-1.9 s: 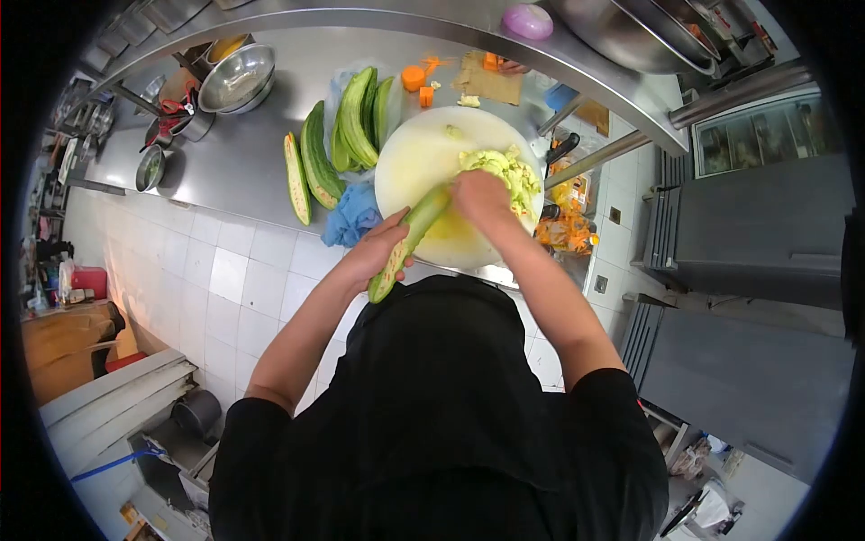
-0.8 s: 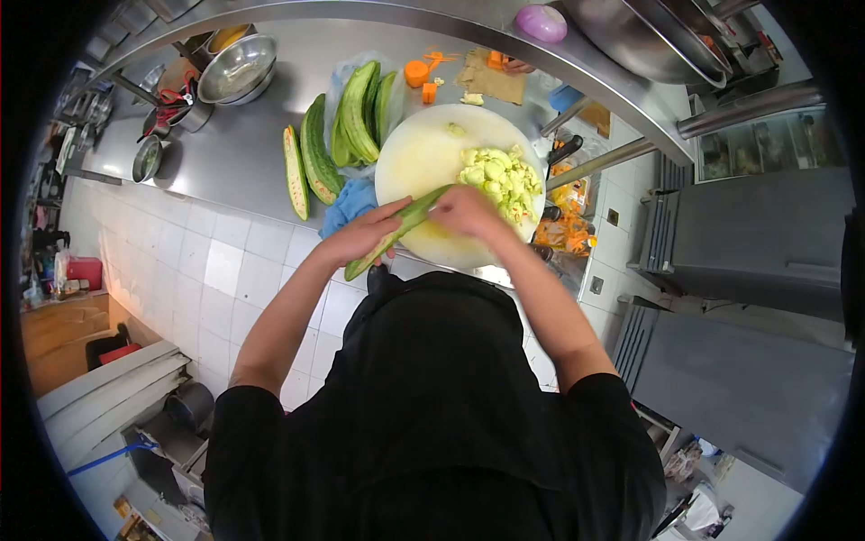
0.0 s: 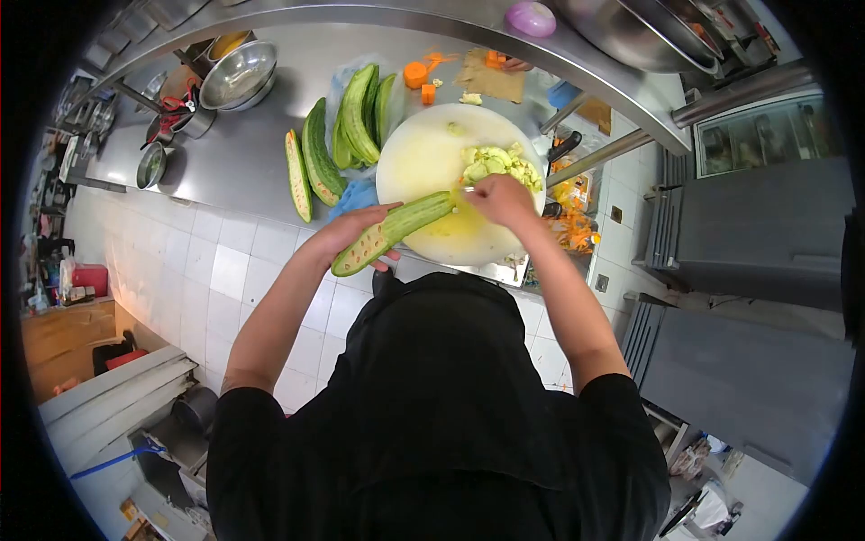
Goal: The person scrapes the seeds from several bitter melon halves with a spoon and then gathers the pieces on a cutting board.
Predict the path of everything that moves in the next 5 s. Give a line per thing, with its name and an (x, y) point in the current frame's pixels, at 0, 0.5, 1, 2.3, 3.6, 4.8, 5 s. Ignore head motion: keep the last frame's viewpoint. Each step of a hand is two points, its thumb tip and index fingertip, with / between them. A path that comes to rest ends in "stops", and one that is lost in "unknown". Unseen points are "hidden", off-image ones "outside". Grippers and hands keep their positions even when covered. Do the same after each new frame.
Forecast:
bitter melon half: (393, 230) (395, 236) (376, 185) (414, 236) (398, 227) (396, 236) (405, 243)
small metal spoon: (469, 189) (406, 224) (455, 194) (444, 207) (466, 188) (472, 196) (431, 220)
left hand: (388, 211)/(404, 210) (389, 215)/(410, 224) (341, 183)/(379, 176) (420, 229)/(429, 204) (404, 208)/(418, 207) (399, 214)/(413, 234) (411, 218)/(419, 239)
right hand: (464, 199)/(476, 203) (414, 229)/(425, 230) (452, 199)/(460, 207) (444, 213)/(455, 219) (465, 199)/(474, 201) (461, 207)/(471, 211) (432, 228)/(443, 229)

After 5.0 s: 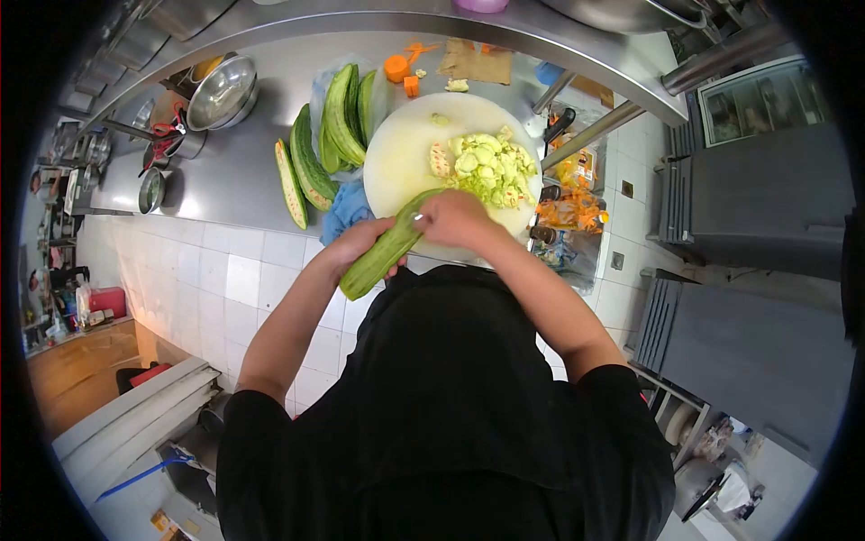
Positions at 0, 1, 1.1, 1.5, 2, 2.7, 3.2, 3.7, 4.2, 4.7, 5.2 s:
bitter melon half: (391, 246) (336, 104) (334, 115) stops
bitter melon half: (289, 185) (289, 185) (289, 185) (290, 183) (279, 198) (393, 164) (399, 156) stops
small metal spoon: (419, 218) (449, 210) (449, 212) (414, 216) (418, 219) (488, 188) (546, 178) (564, 239) (590, 272) (611, 297) (590, 270)
pile of melon pulp and seeds: (492, 168) (492, 168) (492, 168) (492, 168) (492, 168) (492, 168) (499, 169) (510, 167) (511, 163) (554, 241) (554, 241)
left hand: (397, 218)/(408, 239) (342, 111)/(314, 106) (329, 110)/(310, 101) (305, 191)/(279, 183) (286, 203)/(282, 194) (390, 161)/(384, 144) (489, 164)/(476, 119) (515, 191)/(517, 164) (536, 172)/(543, 154) (544, 166)/(537, 142) (506, 197)/(508, 185)
right hand: (420, 226)/(433, 226) (449, 217)/(462, 226) (449, 218)/(462, 228) (419, 224)/(428, 226) (424, 228)/(434, 230) (490, 203)/(492, 202) (545, 195)/(549, 195) (562, 250)/(564, 251) (585, 278)/(585, 280) (603, 305)/(599, 305) (585, 277)/(581, 279)

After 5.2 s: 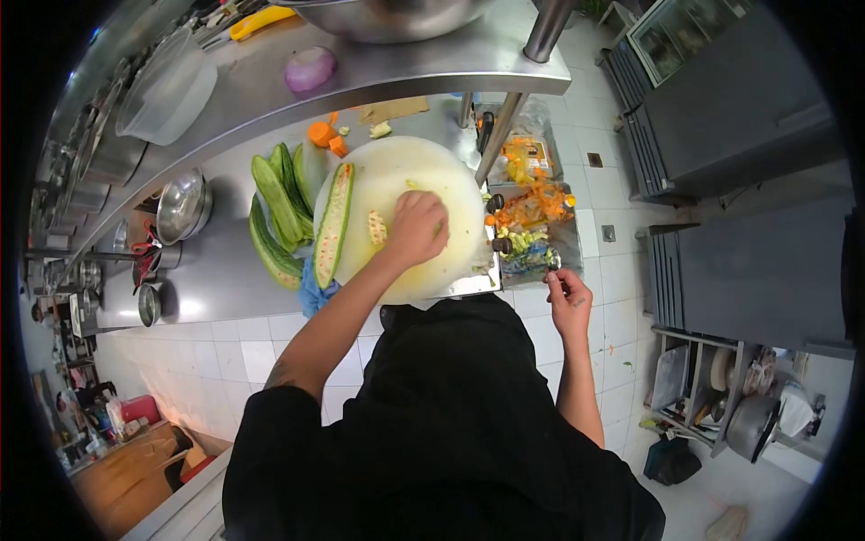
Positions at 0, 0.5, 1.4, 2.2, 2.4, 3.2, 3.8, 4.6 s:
bitter melon half: (334, 225) (334, 225) (334, 225) (361, 253) (369, 259) (356, 294) (355, 296) (352, 284)
small metal spoon: (554, 265) (538, 260) (538, 271) (375, 257) (367, 272) (371, 262) hidden hidden
left hand: (444, 226)/(442, 215) (443, 232)/(432, 188) (430, 192)/(427, 180) (352, 246)/(368, 232) (363, 249)/(377, 237) (350, 274)/(371, 278) (347, 283)/(366, 275) (349, 274)/(361, 259)
right hand: (550, 275)/(549, 277) (536, 271)/(537, 272) (538, 281)/(538, 280) (386, 264)/(395, 264) (373, 278)/(386, 278) (382, 270)/(391, 267) (398, 227)/(411, 223) (381, 262)/(395, 258)

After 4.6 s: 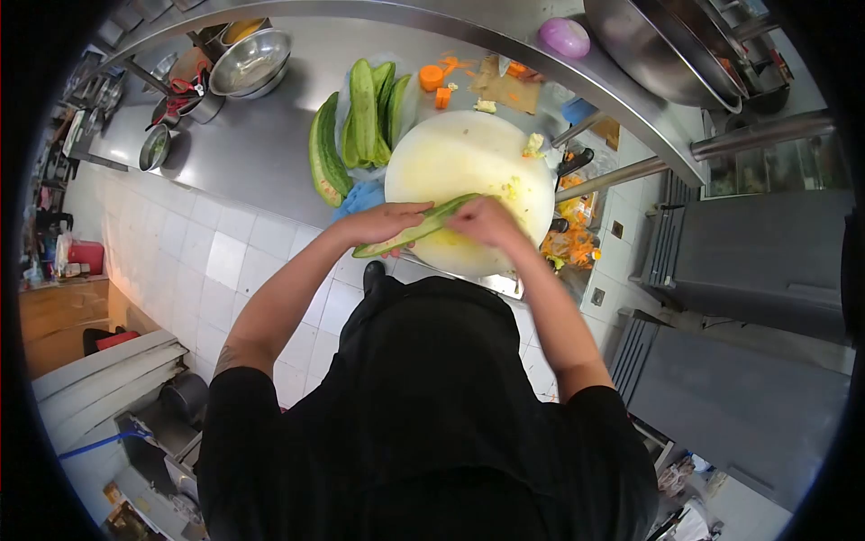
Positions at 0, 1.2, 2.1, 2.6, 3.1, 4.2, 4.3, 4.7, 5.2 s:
bitter melon half: (416, 230) (415, 225) (364, 176) (434, 233) (440, 249) (424, 241) (421, 240) (416, 240) (413, 240)
small metal spoon: hidden (485, 202) (519, 207) (452, 223) hidden (505, 203) (494, 209) (449, 224) (474, 212)
left hand: (421, 219)/(431, 211) (409, 207)/(414, 233) (335, 189)/(385, 168) (448, 209)/(458, 221) (451, 226)/(455, 243) (432, 230)/(439, 220) (435, 224)/(440, 217) (431, 215)/(436, 238) (420, 215)/(428, 240)
right hand: (451, 224)/(461, 226) (480, 213)/(488, 219) (518, 211)/(523, 221) (456, 232)/(464, 235) (490, 199)/(496, 206) (497, 212)/(506, 214) (489, 219)/(499, 220) (460, 230)/(469, 234) (469, 220)/(478, 225)

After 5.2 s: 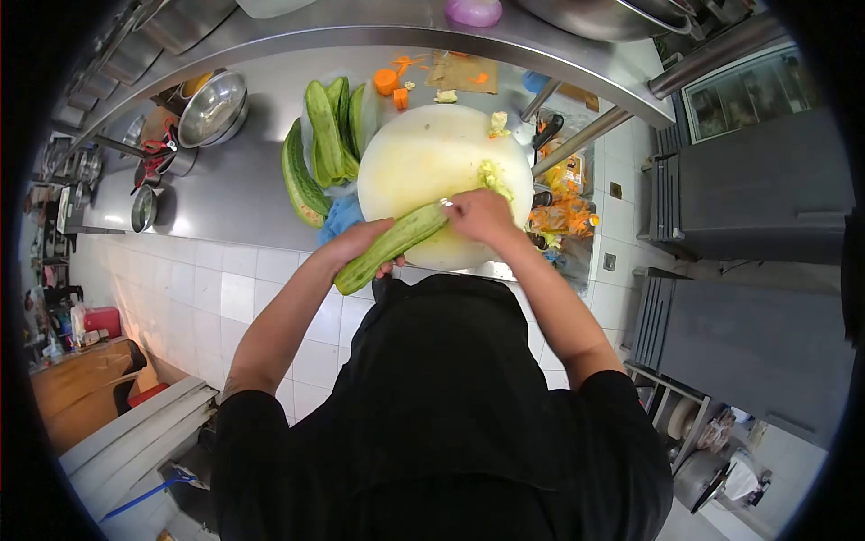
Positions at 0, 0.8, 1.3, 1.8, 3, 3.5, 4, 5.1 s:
bitter melon half: (392, 245) (392, 251) (384, 254) (320, 121) (322, 130) stops
curved bitter melon half: (295, 177) (295, 177) (295, 177) (295, 177) (287, 201) (410, 229) (409, 240) (389, 239)
small metal spoon: (447, 204) (439, 215) (494, 202) (467, 213) (467, 210) (446, 212) (427, 214) (447, 200)
left hand: (393, 219)/(407, 242) (395, 222)/(409, 244) (381, 224)/(392, 239) (326, 125)/(302, 115) (274, 190)/(289, 180) (409, 206)/(424, 201) (410, 222)/(411, 208) (392, 226)/(404, 212)
right hand: (444, 214)/(455, 216) (439, 222)/(450, 227) (492, 208)/(501, 211) (467, 220)/(479, 229) (467, 216)/(479, 219) (425, 226)/(437, 232) (428, 221)/(444, 228) (441, 216)/(450, 217)

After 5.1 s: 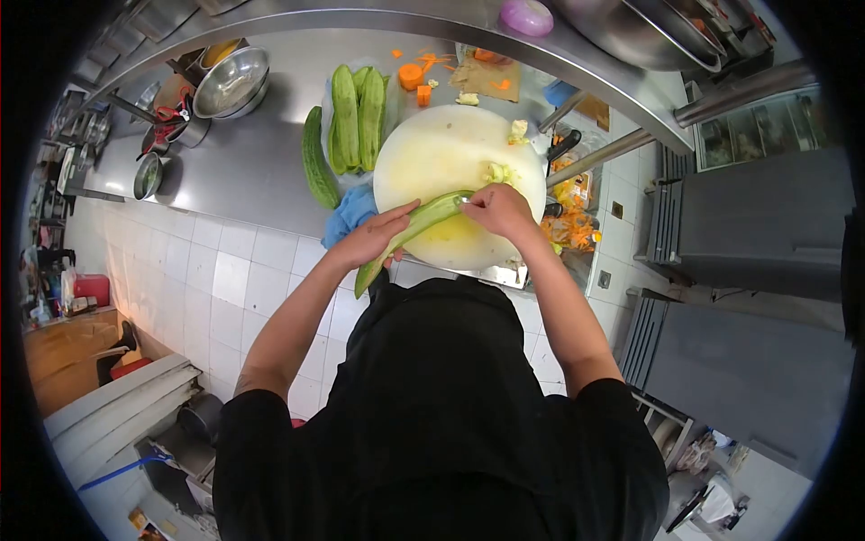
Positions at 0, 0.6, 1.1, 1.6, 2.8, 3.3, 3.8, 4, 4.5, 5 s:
curved bitter melon half: (401, 233) (425, 209) (403, 219) (403, 227) (343, 215) (425, 241) (423, 258) (422, 241) (414, 239) (410, 243)
small metal spoon: (464, 200) (476, 192) (486, 186) (420, 215) (485, 195) (442, 223) (438, 228) (437, 230) (439, 223) (441, 215)
left hand: (408, 219)/(420, 207) (430, 203)/(437, 185) (405, 200)/(417, 200) (406, 209)/(423, 217) (320, 194)/(372, 165) (434, 236)/(437, 197) (426, 264)/(436, 224) (424, 246)/(433, 207) (405, 246)/(420, 208) (418, 232)/(427, 229)
right hand: (456, 215)/(464, 217) (484, 196)/(491, 203) (480, 195)/(487, 199) (424, 225)/(435, 227) (485, 201)/(499, 216) (450, 230)/(459, 235) (490, 178)/(498, 184) (445, 231)/(455, 232) (461, 214)/(469, 217) (446, 221)/(459, 222)

